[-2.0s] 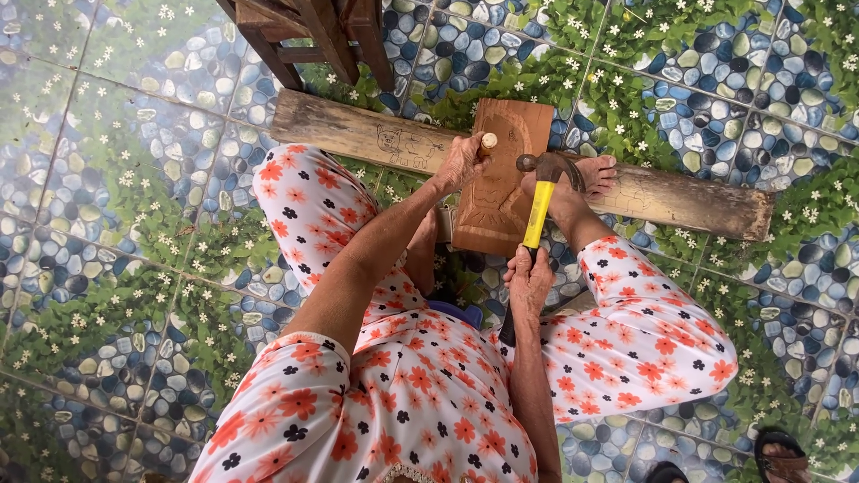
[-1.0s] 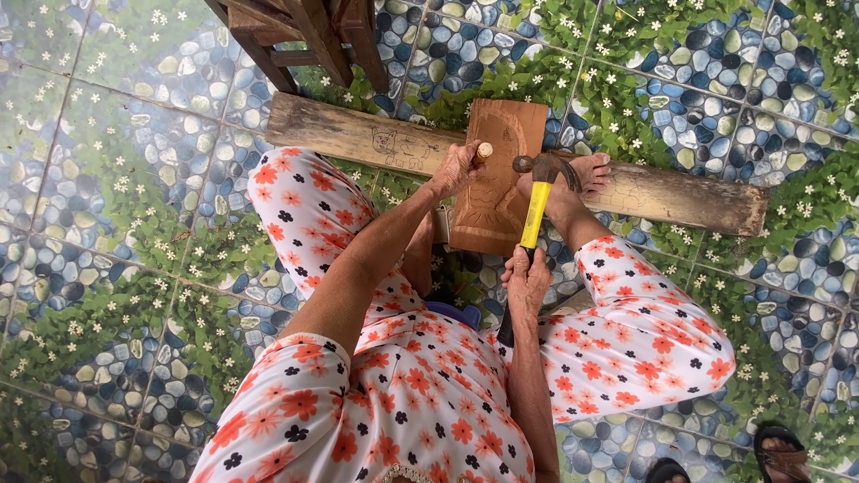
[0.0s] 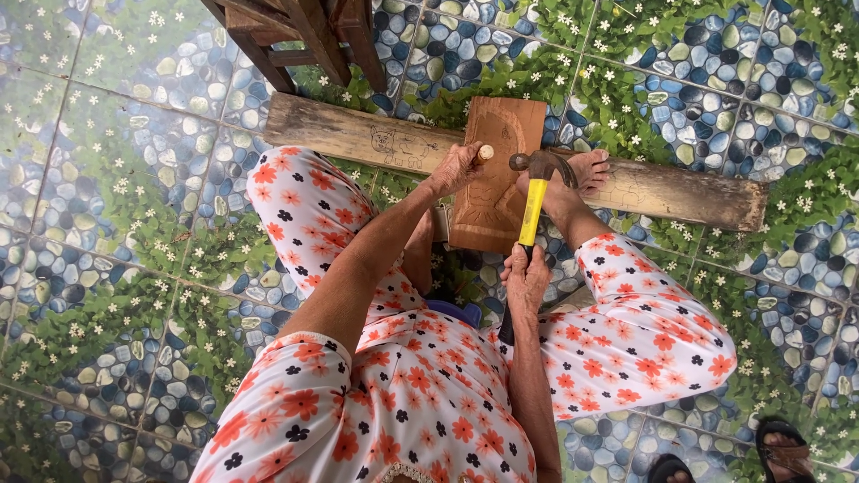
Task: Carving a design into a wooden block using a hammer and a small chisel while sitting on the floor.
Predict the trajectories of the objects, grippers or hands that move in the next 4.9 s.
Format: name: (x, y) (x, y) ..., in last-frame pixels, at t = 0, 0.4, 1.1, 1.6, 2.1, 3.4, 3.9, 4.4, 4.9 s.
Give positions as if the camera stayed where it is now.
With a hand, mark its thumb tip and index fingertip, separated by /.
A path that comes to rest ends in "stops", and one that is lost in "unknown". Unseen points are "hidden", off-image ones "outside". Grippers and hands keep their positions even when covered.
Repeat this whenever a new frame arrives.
yellow-handled claw hammer: (532, 213) (517, 259) (498, 268) (511, 265) (507, 178) (502, 183) (539, 175) (507, 187) (515, 180)
left hand: (479, 166)/(482, 157) (479, 166)/(481, 159) (482, 162)/(486, 150) (484, 156)/(485, 135) (480, 155)/(481, 147) stops
right hand: (520, 243)/(509, 258) (504, 277)/(503, 275) (494, 267)/(502, 275) (498, 276)/(495, 282) (495, 218)/(522, 205) (488, 223)/(513, 212) (505, 216)/(533, 204) (491, 230)/(515, 219) (497, 222)/(510, 212)

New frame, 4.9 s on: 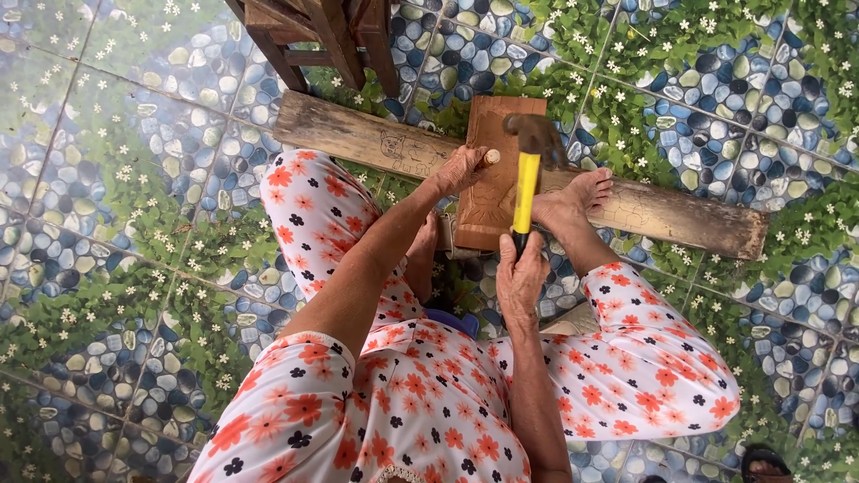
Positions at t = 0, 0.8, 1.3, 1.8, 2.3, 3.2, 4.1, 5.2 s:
yellow-handled claw hammer: (525, 196) (520, 213) (509, 220) (510, 220) (509, 219) (513, 195) (518, 195) (503, 213)
small wooden-handled chisel: (487, 160) (475, 147) (480, 148) (479, 151) stops
right hand: (504, 237)/(517, 227) (501, 240)/(501, 245) (495, 241)/(509, 241) (494, 242)/(507, 242) (494, 244)/(504, 244) (493, 231)/(514, 222) (500, 238)/(524, 227) (494, 229)/(512, 230)

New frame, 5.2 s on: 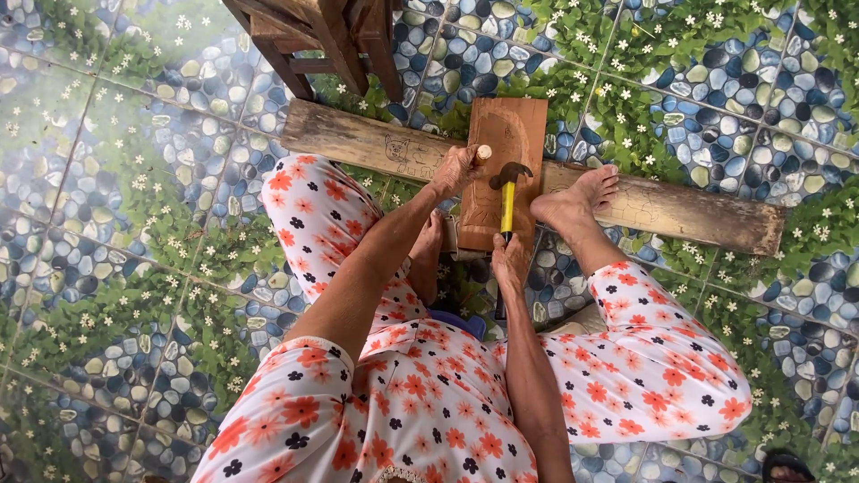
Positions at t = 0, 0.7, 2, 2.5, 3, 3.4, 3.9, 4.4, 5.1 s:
yellow-handled claw hammer: (507, 213) (510, 213) (514, 202) (521, 196) (533, 185) (510, 196) (516, 196) (514, 201) (544, 199)
right hand: (497, 229)/(516, 231) (500, 232)/(514, 233) (498, 235)/(522, 227) (502, 232)/(525, 220) (515, 225)/(529, 217) (502, 232)/(525, 221) (496, 230)/(516, 226) (502, 237)/(525, 232) (518, 231)/(545, 215)

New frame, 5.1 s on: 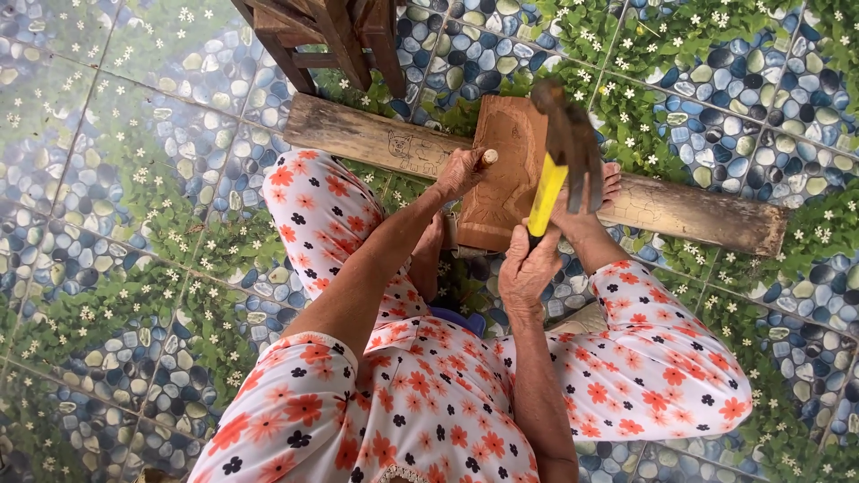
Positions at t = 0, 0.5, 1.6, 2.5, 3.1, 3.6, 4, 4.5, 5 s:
yellow-handled claw hammer: (546, 196) (522, 189) (521, 196) (526, 214) (522, 214) (521, 211) (522, 211) (522, 210) (528, 198)
right hand: (519, 228)/(547, 211) (506, 228)/(531, 220) (505, 231)/(527, 226) (512, 233)/(500, 252) (508, 237)/(503, 248) (507, 235)/(501, 254) (508, 235)/(503, 252) (509, 235)/(505, 252) (511, 233)/(536, 229)

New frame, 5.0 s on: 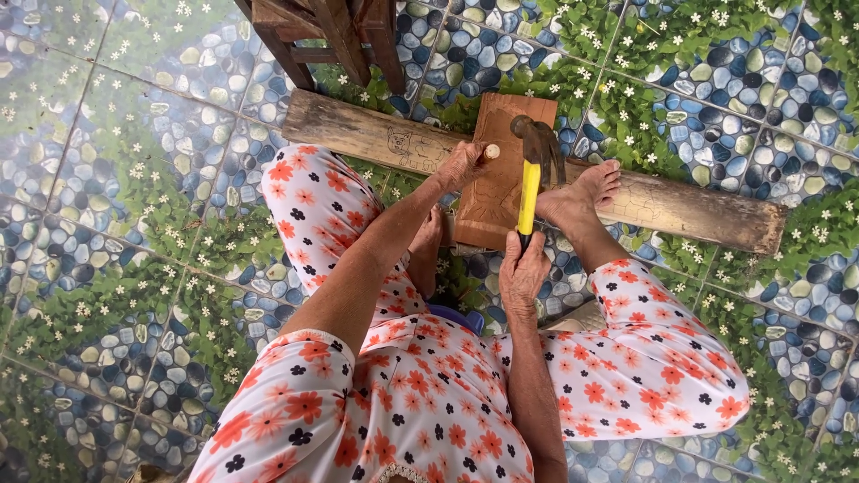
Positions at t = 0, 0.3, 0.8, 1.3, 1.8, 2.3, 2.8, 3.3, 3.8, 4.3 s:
yellow-handled claw hammer: (529, 199) (515, 198) (508, 196) (527, 194) (516, 195) (508, 199) (518, 200) (520, 202) (516, 209) (516, 209)
left hand: (485, 164)/(493, 151) (487, 169)/(490, 154) (482, 174)/(483, 160) (488, 172)/(486, 159) (484, 172)/(486, 151) (491, 171)/(485, 160) (486, 169)/(480, 163) (488, 165)/(480, 136) stops
right hand: (511, 234)/(537, 230) (503, 232)/(528, 227) (502, 231)/(522, 224) (508, 234)/(538, 223) (501, 231)/(530, 224) (498, 234)/(521, 228) (500, 234)/(517, 227) (506, 233)/(526, 230) (505, 235)/(520, 236) (503, 236)/(519, 236)

